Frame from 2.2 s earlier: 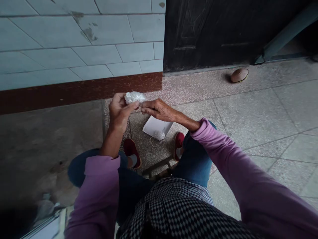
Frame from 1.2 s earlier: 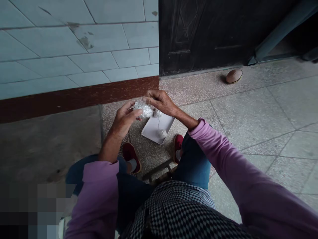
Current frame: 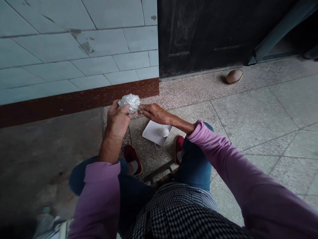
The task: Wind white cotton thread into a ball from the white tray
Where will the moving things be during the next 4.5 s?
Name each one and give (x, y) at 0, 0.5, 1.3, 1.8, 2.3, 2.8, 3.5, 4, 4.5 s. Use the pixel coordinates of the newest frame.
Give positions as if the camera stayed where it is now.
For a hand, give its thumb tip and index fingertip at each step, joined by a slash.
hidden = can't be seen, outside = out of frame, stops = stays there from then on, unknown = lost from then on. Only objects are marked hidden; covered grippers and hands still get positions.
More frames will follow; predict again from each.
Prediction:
large ball of white cotton thread: (130, 103) (142, 109) (140, 108) (140, 110) (129, 103) (139, 107) (148, 104) (144, 103) (128, 96)
left hand: (132, 104)/(123, 104) (139, 110)/(135, 106) (140, 114)/(135, 104) (145, 115)/(133, 107) (133, 106)/(122, 101) (138, 114)/(134, 100) (149, 104)/(146, 99) (142, 105)/(142, 96) (128, 99)/(124, 90)
right hand: (136, 112)/(142, 117) (136, 96)/(148, 104) (136, 96)/(149, 104) (134, 102)/(146, 110) (135, 116)/(143, 120) (139, 96)/(148, 104) (141, 94)/(154, 102) (142, 92)/(152, 100) (135, 111)/(141, 115)

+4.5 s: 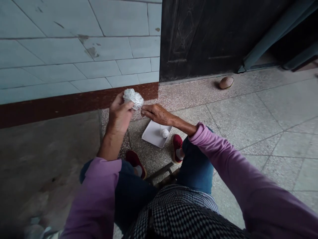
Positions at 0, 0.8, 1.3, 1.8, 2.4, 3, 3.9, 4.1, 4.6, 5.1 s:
large ball of white cotton thread: (133, 99) (119, 103) (141, 107) (143, 106) (137, 101) (145, 106) (140, 108) (134, 101) (144, 107) (142, 105)
left hand: (134, 101)/(129, 93) (121, 106)/(114, 102) (143, 112)/(138, 103) (143, 105)/(141, 101) (136, 99)/(131, 97) (142, 106)/(140, 102) (139, 106)/(134, 102) (135, 103)/(127, 99) (143, 108)/(139, 103) (142, 108)/(140, 102)
right hand: (138, 113)/(144, 117) (124, 110)/(134, 116) (131, 90)/(145, 101) (139, 93)/(151, 101) unknown

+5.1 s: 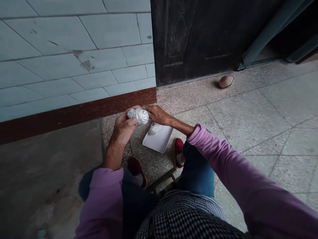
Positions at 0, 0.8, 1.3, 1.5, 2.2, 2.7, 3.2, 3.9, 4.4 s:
large ball of white cotton thread: (139, 116) (142, 118) (132, 112) (142, 119) (133, 114) (132, 112) (150, 122) (134, 111) (139, 115)
left hand: (138, 119)/(137, 112) (141, 121)/(139, 115) (137, 116)/(125, 111) (146, 122)/(139, 112) (140, 117)/(129, 110) (134, 116)/(127, 111) (144, 123)/(143, 118) (139, 115)/(129, 108) (137, 121)/(136, 110)
right hand: (142, 114)/(145, 118) (137, 106)/(149, 113) (134, 124)/(141, 128) (134, 108)/(149, 113) (135, 125)/(144, 127) (136, 122)/(146, 125) (135, 105)/(153, 112) (138, 122)/(143, 127) (135, 106)/(149, 113)

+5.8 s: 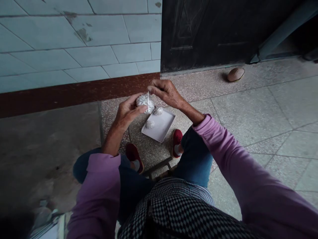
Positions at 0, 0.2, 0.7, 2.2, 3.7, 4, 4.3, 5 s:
large ball of white cotton thread: (145, 104) (145, 103) (133, 97) (127, 93) (141, 103) (132, 97) (143, 104) (139, 103)
left hand: (147, 107)/(143, 95) (143, 105)/(143, 97) (140, 101)/(127, 93) (130, 98)/(121, 91) (141, 109)/(133, 96) (136, 100)/(123, 93) (142, 105)/(139, 98) (137, 104)/(130, 97)
right hand: (138, 84)/(151, 97) (136, 85)/(152, 97) (132, 103)/(144, 109) (131, 107)/(145, 112) (138, 91)/(149, 100) (135, 110)/(143, 114) (133, 86)/(150, 97) (136, 93)/(147, 101)

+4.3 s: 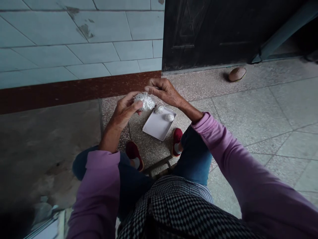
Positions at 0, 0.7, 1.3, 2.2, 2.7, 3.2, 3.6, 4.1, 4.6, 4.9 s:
large ball of white cotton thread: (144, 102) (141, 100) (144, 104) (136, 96) (140, 102) (145, 103) (125, 90) (140, 102) (128, 91) (133, 96)
left hand: (143, 102)/(140, 96) (139, 101)/(132, 95) (141, 105)/(137, 101) (131, 97)/(130, 92) (141, 104)/(137, 97) (144, 101)/(142, 98) (125, 91)/(121, 91) (142, 105)/(137, 95) (128, 94)/(125, 89) (138, 99)/(129, 94)
right hand: (135, 83)/(151, 95) (137, 90)/(149, 99) (135, 83)/(150, 94) (134, 94)/(146, 101) (133, 89)/(147, 97) (133, 87)/(151, 93) (132, 97)/(144, 104) (129, 88)/(147, 95) (132, 103)/(144, 109) (129, 97)/(143, 103)

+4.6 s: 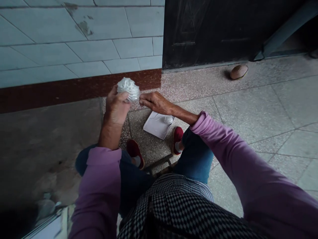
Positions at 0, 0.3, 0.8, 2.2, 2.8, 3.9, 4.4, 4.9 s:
large ball of white cotton thread: (128, 89) (133, 94) (129, 90) (141, 100) (129, 91) (132, 90) (145, 102) (134, 90)
left hand: (128, 92)/(125, 87) (138, 97)/(129, 92) (129, 92)/(125, 88) (143, 105)/(134, 96) (130, 93)/(119, 91) (129, 92)/(126, 92) (142, 103)/(142, 94) (132, 93)/(128, 86)
right hand: (133, 101)/(144, 107) (129, 94)/(143, 101) (135, 106)/(146, 108) (132, 82)/(147, 94) (135, 108)/(143, 112) (139, 98)/(142, 103) (133, 89)/(148, 93) (134, 96)/(140, 98)

